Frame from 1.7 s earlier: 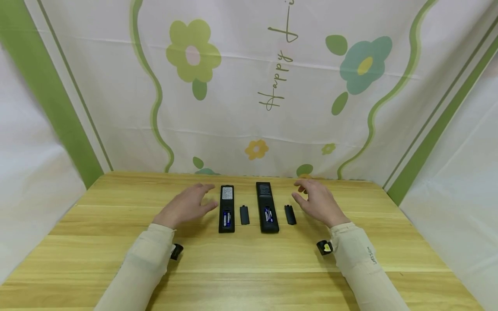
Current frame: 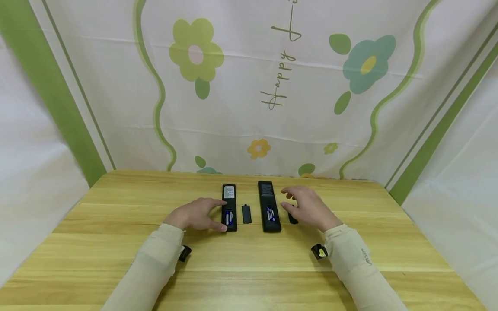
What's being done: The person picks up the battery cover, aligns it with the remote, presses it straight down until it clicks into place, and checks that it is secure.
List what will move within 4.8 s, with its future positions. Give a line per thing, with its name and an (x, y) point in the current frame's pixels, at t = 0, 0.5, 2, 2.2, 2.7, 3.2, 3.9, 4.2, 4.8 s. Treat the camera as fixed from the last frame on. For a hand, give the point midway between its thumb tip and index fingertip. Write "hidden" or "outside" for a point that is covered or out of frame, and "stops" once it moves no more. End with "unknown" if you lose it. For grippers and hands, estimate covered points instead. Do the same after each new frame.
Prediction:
right hand: (281, 199) (270, 205) (241, 212) (241, 211) (243, 215) (242, 215) (240, 215) (241, 212) (242, 209)

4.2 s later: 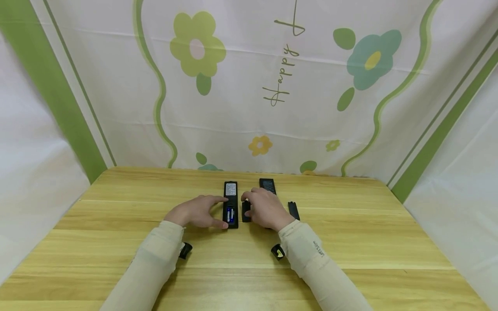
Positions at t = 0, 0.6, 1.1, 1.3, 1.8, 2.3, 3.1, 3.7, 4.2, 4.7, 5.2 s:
small black battery cover: (246, 212) (246, 212) (245, 212) (244, 210) (234, 208) (231, 211) stops
right hand: (243, 209) (243, 207) (243, 206) (242, 203) (235, 202) (230, 205) (229, 207) (229, 210) stops

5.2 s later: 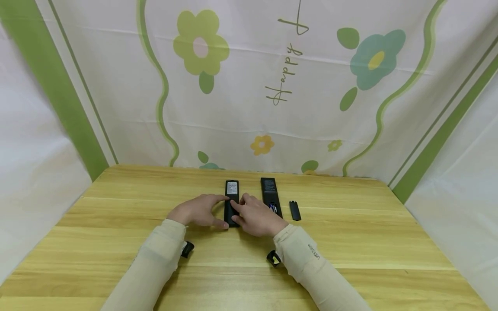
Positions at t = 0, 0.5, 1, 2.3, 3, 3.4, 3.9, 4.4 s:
right hand: (230, 212) (231, 214) (242, 210) (268, 196) (287, 202) (292, 203) (292, 208) (291, 213)

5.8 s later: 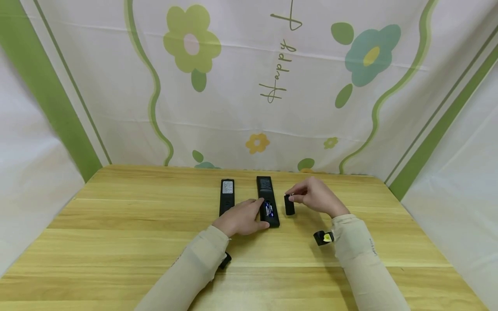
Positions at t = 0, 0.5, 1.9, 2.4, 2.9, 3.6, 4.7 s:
small black battery cover: (289, 205) (281, 198) (270, 207) stops
right hand: (289, 199) (283, 191) (271, 199) (270, 201) (270, 203) stops

